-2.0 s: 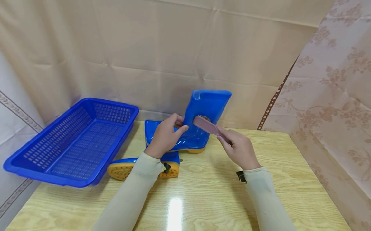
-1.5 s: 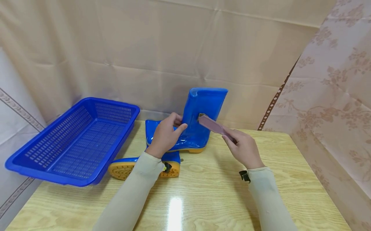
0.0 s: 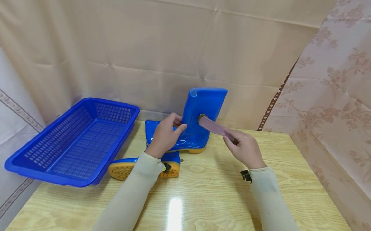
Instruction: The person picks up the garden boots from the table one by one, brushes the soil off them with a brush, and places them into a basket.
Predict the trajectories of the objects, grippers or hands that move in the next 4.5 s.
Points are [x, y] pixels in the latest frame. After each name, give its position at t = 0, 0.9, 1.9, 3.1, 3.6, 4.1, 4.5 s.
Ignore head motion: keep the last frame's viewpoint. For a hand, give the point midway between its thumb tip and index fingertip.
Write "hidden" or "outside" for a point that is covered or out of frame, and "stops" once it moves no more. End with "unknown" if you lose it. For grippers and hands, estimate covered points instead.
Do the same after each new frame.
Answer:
pink handled brush: [216, 129] [216, 129] [216, 126] [217, 128] [211, 132] [219, 124] [221, 123]

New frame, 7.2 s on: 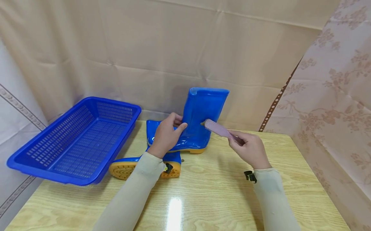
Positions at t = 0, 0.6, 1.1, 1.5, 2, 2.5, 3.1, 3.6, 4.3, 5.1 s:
blue rubber boot with yellow sole: [198, 124] [198, 124] [198, 124] [197, 124] [198, 124] [198, 124] [199, 125] [199, 125] [198, 123] [177, 102]
pink handled brush: [221, 131] [217, 133] [218, 127] [219, 131] [221, 131] [226, 123] [233, 120] [235, 118] [238, 119] [238, 118]
brown clump of soil: [203, 123] [187, 174] stops
left hand: [185, 122] [186, 122] [186, 122] [186, 122] [185, 122] [186, 122] [187, 121] [188, 123] [188, 121] [168, 100]
right hand: [230, 136] [225, 136] [225, 134] [225, 136] [231, 142] [233, 137] [238, 136] [240, 135] [243, 135] [244, 134]

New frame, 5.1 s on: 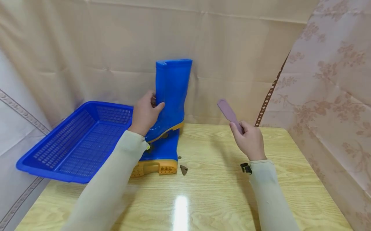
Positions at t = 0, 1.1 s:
blue rubber boot with yellow sole: [170, 101] [100, 96]
left hand: [162, 100] [92, 94]

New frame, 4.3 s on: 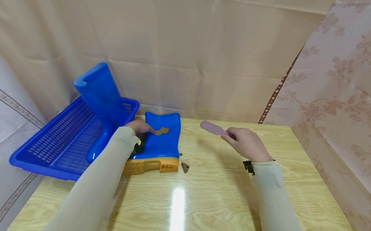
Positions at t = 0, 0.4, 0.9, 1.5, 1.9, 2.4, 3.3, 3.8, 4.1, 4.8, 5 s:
blue rubber boot with yellow sole: [159, 145] [161, 143] [164, 136] [173, 123] [171, 123] [174, 120] [179, 123] stops
pink handled brush: [216, 130] [216, 129] [217, 129] [218, 129] [218, 129] [220, 124] [220, 111] [205, 115] [202, 116] [198, 118] [197, 118]
left hand: [152, 131] [155, 129] [161, 118] [168, 108] [162, 115] [165, 113] [168, 116] stops
right hand: [224, 139] [225, 140] [226, 140] [226, 139] [225, 139] [227, 134] [227, 119] [214, 122] [212, 122] [206, 124] [207, 124]

